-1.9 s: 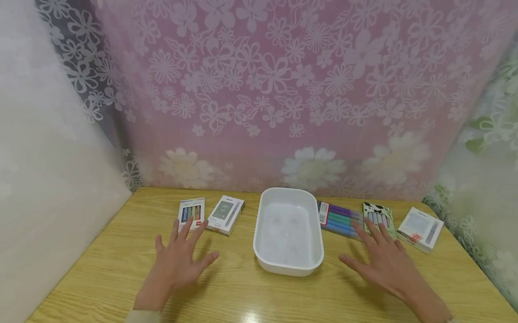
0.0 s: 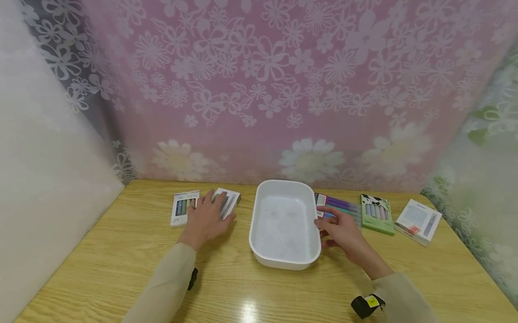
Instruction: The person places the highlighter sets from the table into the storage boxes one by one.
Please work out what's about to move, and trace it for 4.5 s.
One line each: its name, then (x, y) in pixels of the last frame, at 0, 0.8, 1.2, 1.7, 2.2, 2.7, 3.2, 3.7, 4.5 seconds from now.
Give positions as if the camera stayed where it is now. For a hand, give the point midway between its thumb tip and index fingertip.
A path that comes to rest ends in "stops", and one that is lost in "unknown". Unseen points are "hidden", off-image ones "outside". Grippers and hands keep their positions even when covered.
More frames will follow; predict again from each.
white highlighter box with gray-green panel: (223, 206) (223, 208) (223, 209) (223, 207) (222, 205) (227, 205) (229, 207) (240, 208) (254, 211)
left hand: (236, 203) (236, 205) (236, 206) (234, 208) (233, 207) (237, 209) (239, 210) (247, 212) (261, 216)

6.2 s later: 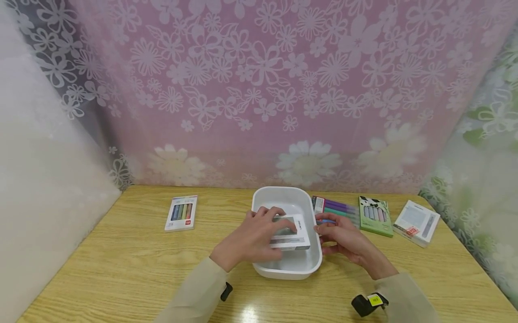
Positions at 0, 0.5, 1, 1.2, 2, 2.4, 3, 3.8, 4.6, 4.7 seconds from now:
left hand: (292, 240) (295, 247) (295, 250) (293, 250) (295, 230) (288, 217) (262, 209) (229, 203) (206, 207) (204, 206)

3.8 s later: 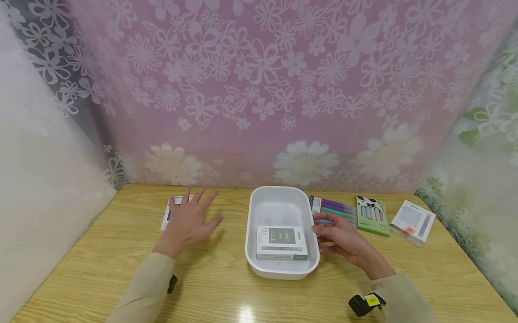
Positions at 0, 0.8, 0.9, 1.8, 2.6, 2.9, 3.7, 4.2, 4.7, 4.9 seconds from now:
white highlighter box with multicolor pens: (177, 213) (178, 212) (178, 211) (183, 208) (194, 202) (201, 198) (230, 192) (250, 193) (267, 193) (271, 195)
left hand: (226, 203) (203, 206) (201, 205) (204, 207) (211, 204) (217, 201) (244, 197) (261, 199) (279, 203) (284, 205)

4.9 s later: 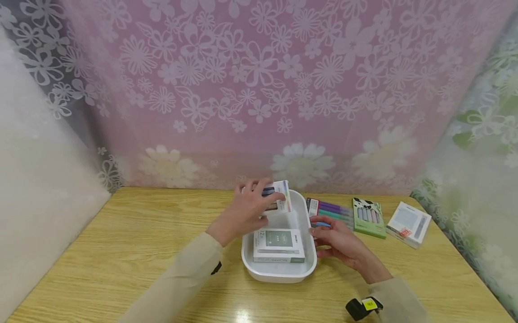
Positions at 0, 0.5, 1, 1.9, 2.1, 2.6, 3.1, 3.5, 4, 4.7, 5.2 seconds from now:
white highlighter box with multicolor pens: (268, 197) (275, 204) (273, 208) (271, 218) stops
left hand: (281, 207) (290, 214) (288, 216) (287, 224) (287, 224) (288, 221) (290, 222) (281, 217) (263, 207) (253, 219) (252, 219)

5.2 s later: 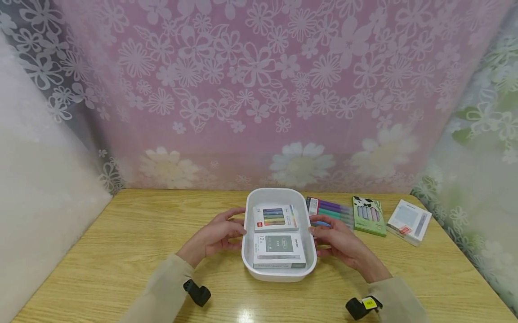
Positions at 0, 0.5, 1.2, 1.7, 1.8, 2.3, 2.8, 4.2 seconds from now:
right hand: (313, 222) (313, 223) (321, 219) (328, 216) (329, 215) (328, 215) (327, 222) (336, 215)

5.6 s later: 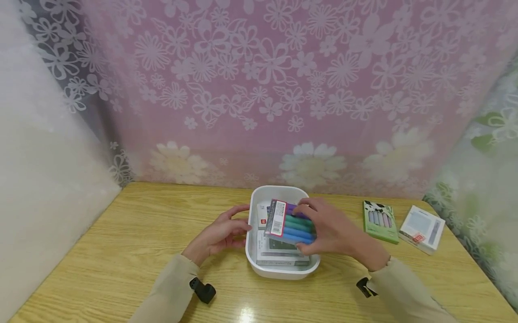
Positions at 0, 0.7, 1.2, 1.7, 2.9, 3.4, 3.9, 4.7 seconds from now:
clear pack of purple, green and blue highlighters: (295, 224) (282, 237) stops
right hand: (300, 230) (287, 241) (285, 246) (285, 248) (346, 211) (368, 206) (397, 204) (415, 211)

